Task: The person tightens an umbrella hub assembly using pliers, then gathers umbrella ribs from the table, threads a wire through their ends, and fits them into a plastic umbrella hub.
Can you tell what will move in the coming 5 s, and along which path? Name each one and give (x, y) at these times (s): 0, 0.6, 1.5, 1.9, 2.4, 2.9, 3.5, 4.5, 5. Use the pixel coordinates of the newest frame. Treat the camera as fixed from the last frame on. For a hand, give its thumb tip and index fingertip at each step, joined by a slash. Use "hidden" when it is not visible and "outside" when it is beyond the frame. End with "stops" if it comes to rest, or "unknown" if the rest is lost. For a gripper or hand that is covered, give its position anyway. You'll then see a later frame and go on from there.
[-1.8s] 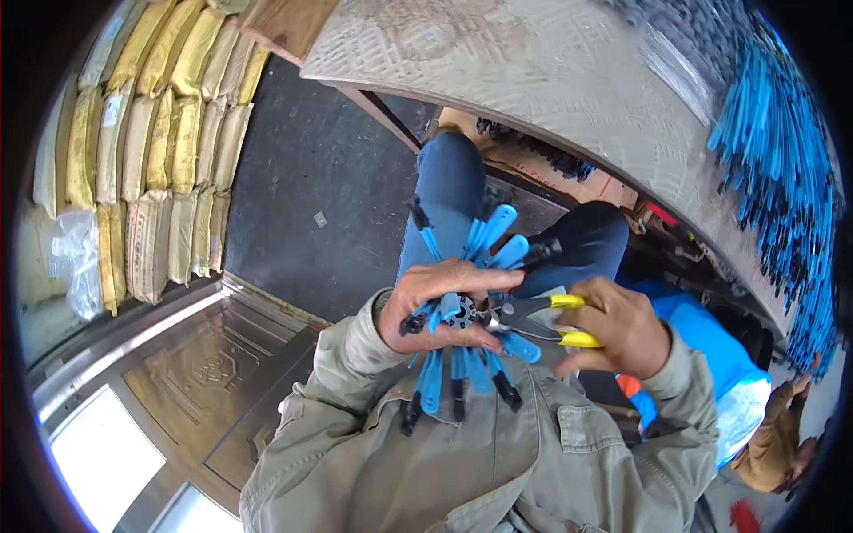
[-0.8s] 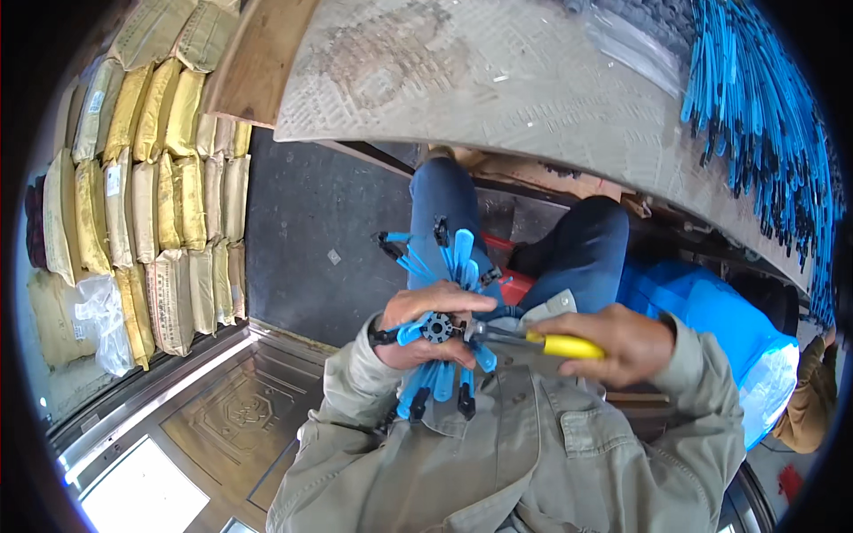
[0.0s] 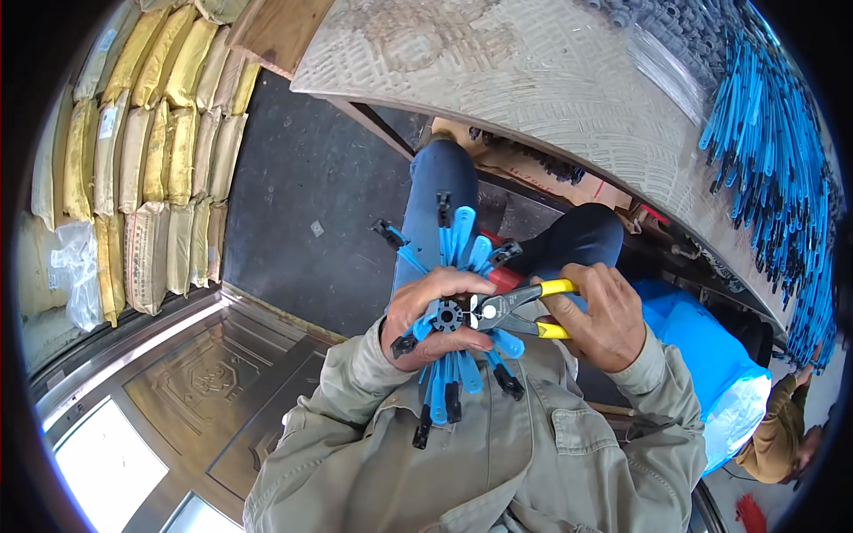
blue umbrella frame with grey hub: (449, 316) (460, 318) (472, 323) (467, 313) (336, 64) (358, 45) (366, 17) stops
yellow-handled pliers: (520, 309) (522, 360) (556, 340) (537, 328) (618, 114) (636, 122) stops
left hand: (488, 355)/(483, 285) (464, 379)/(494, 316) (488, 375)/(515, 319) (492, 359)/(505, 302) outside outside (567, 162)/(596, 106) (669, 214)/(701, 183) (707, 190)/(720, 153)
right hand: (555, 322)/(557, 294) (560, 384)/(557, 401) (593, 368)/(581, 344) (582, 356)/(568, 333) (618, 169)/(641, 140) (779, 115)/(776, 112) (787, 89)/(790, 97) unknown

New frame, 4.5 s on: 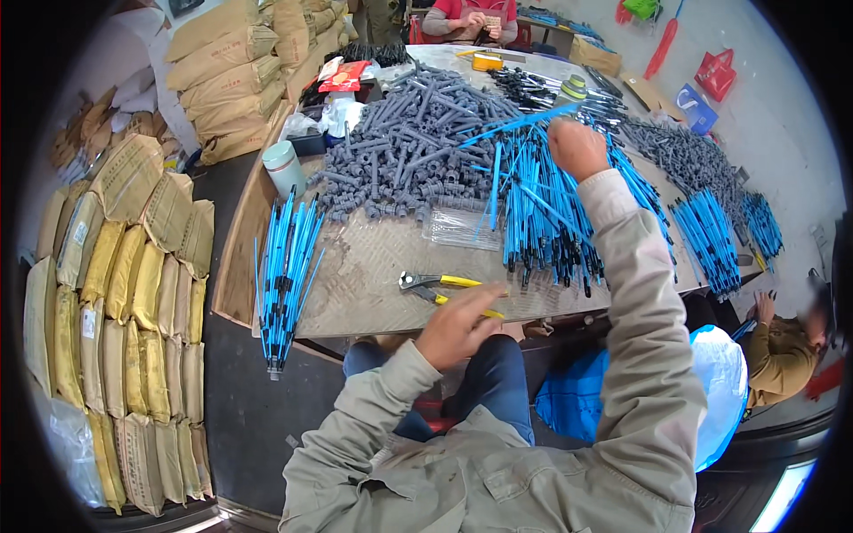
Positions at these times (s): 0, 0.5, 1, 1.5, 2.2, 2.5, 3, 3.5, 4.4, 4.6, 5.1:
bundle of blue umbrella ribs: hidden hidden (531, 239) (481, 271) (416, 329) (437, 308) (420, 295) (410, 335) (432, 298) (446, 299) (436, 321)
left hand: (498, 322)/(505, 289) (520, 286)/(517, 255) (536, 240)/(521, 224) (469, 260)/(472, 252) (386, 284)/(401, 273) (412, 259)/(435, 251) (421, 277)/(406, 261) (369, 290)/(382, 269) (422, 265)/(445, 251) (436, 258)/(461, 240) (428, 277)/(439, 268)
right hand: (559, 132)/(561, 132) (621, 170)/(622, 166) (548, 264)/(554, 261) (493, 308)/(501, 297) (542, 168)/(545, 162) (530, 310)/(509, 309) (470, 346)/(455, 344) (537, 183)/(542, 188) (603, 308)/(603, 292) (542, 313)/(537, 298) (558, 162)/(571, 166)

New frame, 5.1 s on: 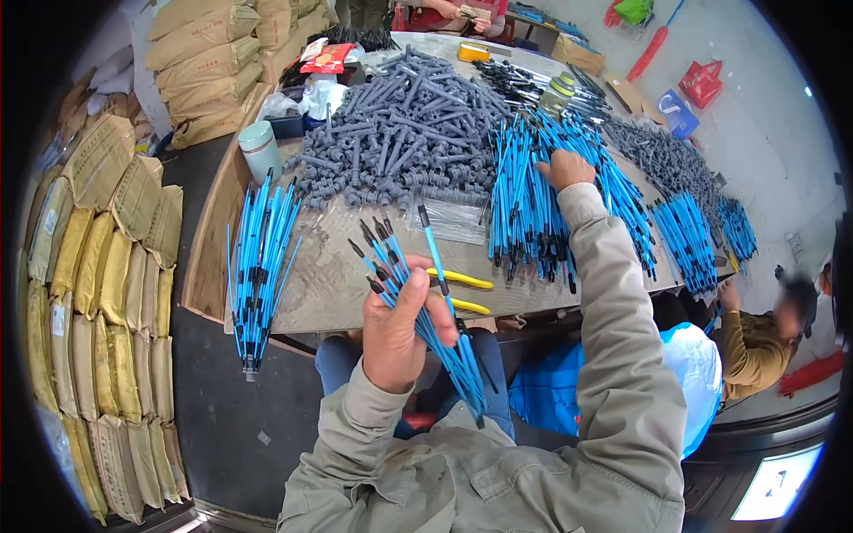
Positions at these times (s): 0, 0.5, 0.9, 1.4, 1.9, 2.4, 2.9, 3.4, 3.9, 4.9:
bundle of blue umbrella ribs: (424, 320) (432, 322) (392, 302) (374, 304) (391, 332) (382, 300) (394, 302) (398, 298) (369, 315) (390, 313)
blue folding umbrella rib: hidden hidden hidden hidden (504, 173) (549, 227) (584, 264) (415, 281) hidden hidden
left hand: (416, 274)/(427, 263) (441, 294)/(455, 288) (389, 265)/(409, 252) (373, 274)/(381, 267) (386, 294)/(389, 278) (379, 258)/(393, 250) (403, 266)/(416, 256) (410, 272)/(403, 249) (360, 275)/(358, 259) (381, 277)/(399, 270)
right hand: (540, 157)/(553, 162) (553, 152)/(562, 150) (618, 272)/(627, 260) (440, 265)/(434, 256) (516, 163)/(531, 170) (551, 249)/(551, 252) (576, 268)/(563, 263) (438, 335)/(465, 332) (519, 150)/(526, 153) (507, 159)/(522, 147)

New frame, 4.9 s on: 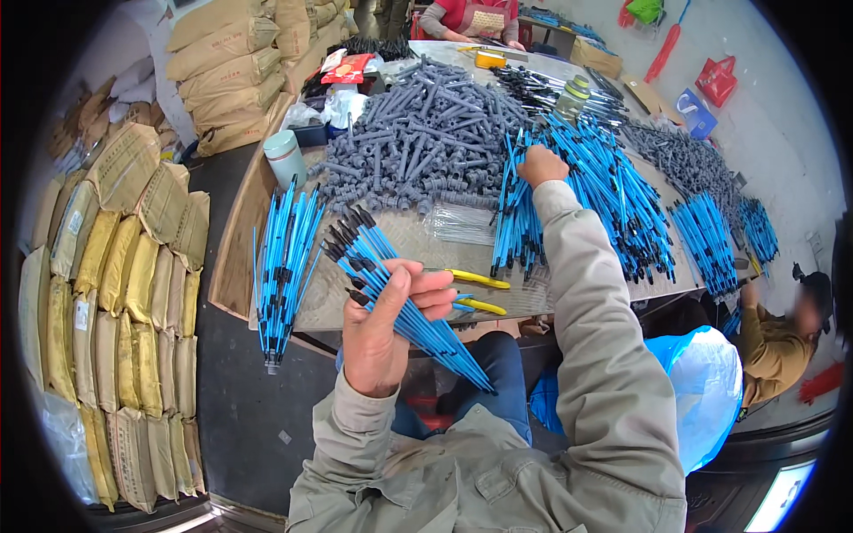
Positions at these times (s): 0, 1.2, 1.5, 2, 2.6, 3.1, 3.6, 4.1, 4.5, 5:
bundle of blue umbrella ribs: (407, 306) (407, 277) (388, 305) (410, 348) (415, 351) (410, 337) (374, 302) (390, 316) (408, 318) (449, 333)
blue folding umbrella rib: hidden hidden hidden (521, 228) (510, 208) (462, 169) (423, 284) (428, 285) (614, 174) hidden
left hand: (399, 272)/(416, 267) (406, 242)/(392, 229) (332, 275)/(318, 253) (408, 342)/(408, 311) (408, 325)/(411, 313) (387, 299)/(388, 284) (352, 257)/(358, 241) (353, 273)/(368, 257) (426, 306)/(435, 285) (475, 343)/(488, 320)
right hand: (528, 165)/(542, 153) (461, 321)/(463, 289) (486, 211)/(495, 207) (518, 194)/(525, 203) (540, 304)/(536, 286) (503, 236)/(493, 217) (501, 376)/(489, 363) (503, 387)/(491, 367) (628, 263)/(632, 238) (618, 224)/(619, 202)

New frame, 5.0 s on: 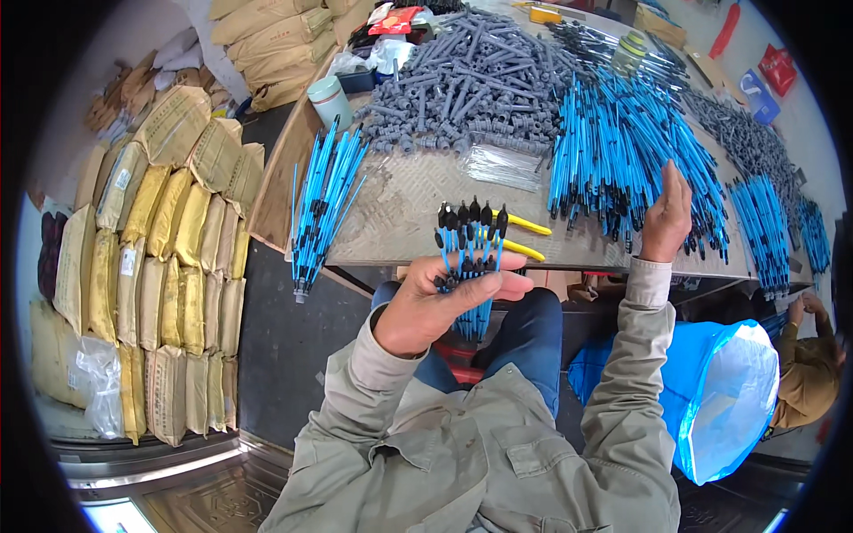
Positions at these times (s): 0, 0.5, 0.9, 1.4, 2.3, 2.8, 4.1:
bundle of blue umbrella ribs: (471, 266) (493, 282) (524, 294) (520, 291) (449, 286) (463, 286) (409, 271)
left hand: (496, 279)/(516, 260) (513, 275)/(533, 269) (543, 306)/(557, 298) (538, 288)/(553, 278) (410, 251)/(435, 248) (458, 262)/(465, 251) (424, 256)/(411, 238)
right hand: (672, 185)/(673, 160) (664, 204)/(676, 185) (540, 265)/(527, 230) (526, 238)/(526, 224) (685, 118)/(684, 117) (683, 118)/(690, 122) (456, 313)/(459, 274)

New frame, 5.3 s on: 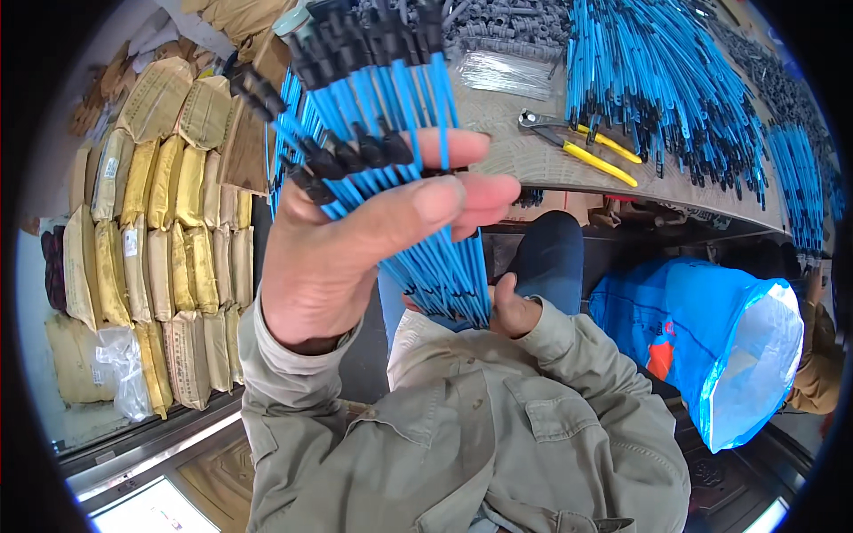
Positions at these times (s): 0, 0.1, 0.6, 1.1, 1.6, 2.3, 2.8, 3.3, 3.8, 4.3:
bundle of blue umbrella ribs: (393, 193) (376, 189) (313, 393) (409, 302) (449, 161) stops
thin metal wire: hidden hidden hidden hidden (499, 75) (471, 128) (505, 124) (486, 117) stops
left hand: (436, 180)/(455, 138) (417, 250)/(457, 177) (243, 495)/(297, 482) (387, 265)/(438, 296) (464, 170)/(483, 160) (453, 164)/(471, 141) (451, 174)/(469, 154) (453, 172)/(471, 151) (463, 173)/(481, 150) (458, 173)/(479, 154)
right hand: (487, 276)/(423, 290) (496, 297)/(429, 292) (487, 401)/(394, 276) (470, 223)/(413, 186) (511, 73)/(515, 71) (510, 138)/(495, 121) (525, 144)/(492, 114) (507, 149)/(478, 111) (510, 146)/(475, 105) (503, 139)/(479, 113)

